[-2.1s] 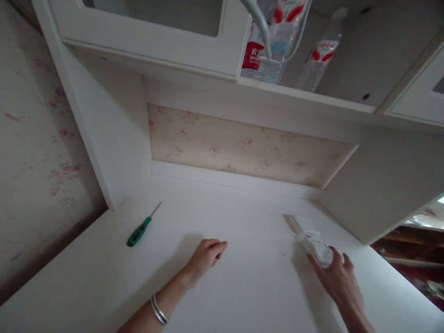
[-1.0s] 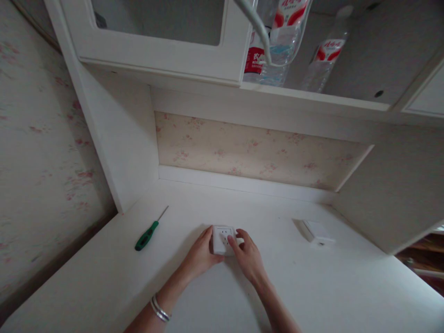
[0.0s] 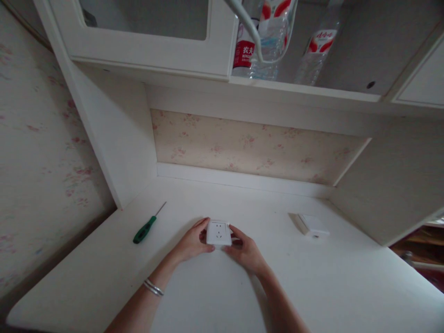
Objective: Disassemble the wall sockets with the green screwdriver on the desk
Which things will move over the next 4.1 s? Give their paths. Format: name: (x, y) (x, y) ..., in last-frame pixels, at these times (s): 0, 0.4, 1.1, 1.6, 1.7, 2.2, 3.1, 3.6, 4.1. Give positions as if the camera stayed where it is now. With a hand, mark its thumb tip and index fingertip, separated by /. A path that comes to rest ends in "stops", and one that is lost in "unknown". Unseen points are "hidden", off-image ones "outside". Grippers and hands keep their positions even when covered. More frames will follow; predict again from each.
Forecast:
white socket cover frame: (219, 233) (219, 233) (218, 232) (219, 233) (219, 232) (196, 205) (179, 213) (145, 198) (144, 211)
right hand: (227, 249)/(228, 226) (229, 248)/(228, 226) (227, 247)/(227, 227) (227, 247)/(228, 226) (228, 246)/(228, 225) (228, 244)/(229, 224) (230, 239)/(228, 225) (230, 238)/(228, 225) (238, 231)/(233, 224)

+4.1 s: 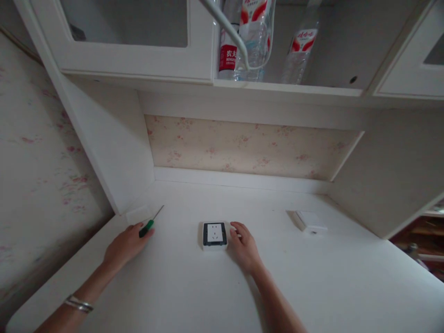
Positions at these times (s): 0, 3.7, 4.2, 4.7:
green screwdriver: hidden (225, 213) (209, 210) (203, 211)
right hand: (233, 230)/(229, 224) (223, 200)/(226, 207) (204, 196)/(208, 206) (195, 202)/(207, 195)

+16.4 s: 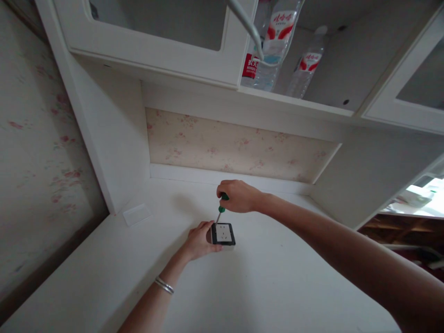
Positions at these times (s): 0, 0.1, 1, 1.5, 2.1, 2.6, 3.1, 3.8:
green screwdriver: (223, 205) (230, 204) (241, 211) (241, 212) (242, 212) (241, 212) (243, 204) (243, 241)
white socket module with dark rim: (223, 233) (224, 233) (224, 233) (224, 233) (224, 233) (224, 233) (223, 233) (220, 223)
left hand: (222, 250)/(216, 222) (222, 250)/(216, 222) (222, 249)/(217, 222) (222, 248)/(217, 222) (222, 249)/(216, 223) (221, 249)/(217, 224) (222, 249)/(215, 226) (220, 236)/(210, 214)
right hand: (225, 202)/(221, 199) (231, 199)/(229, 198) (242, 206)/(240, 206) (242, 206)/(240, 206) (243, 205)/(240, 206) (236, 205)/(238, 205) (247, 199)/(244, 197) (245, 247)/(244, 244)

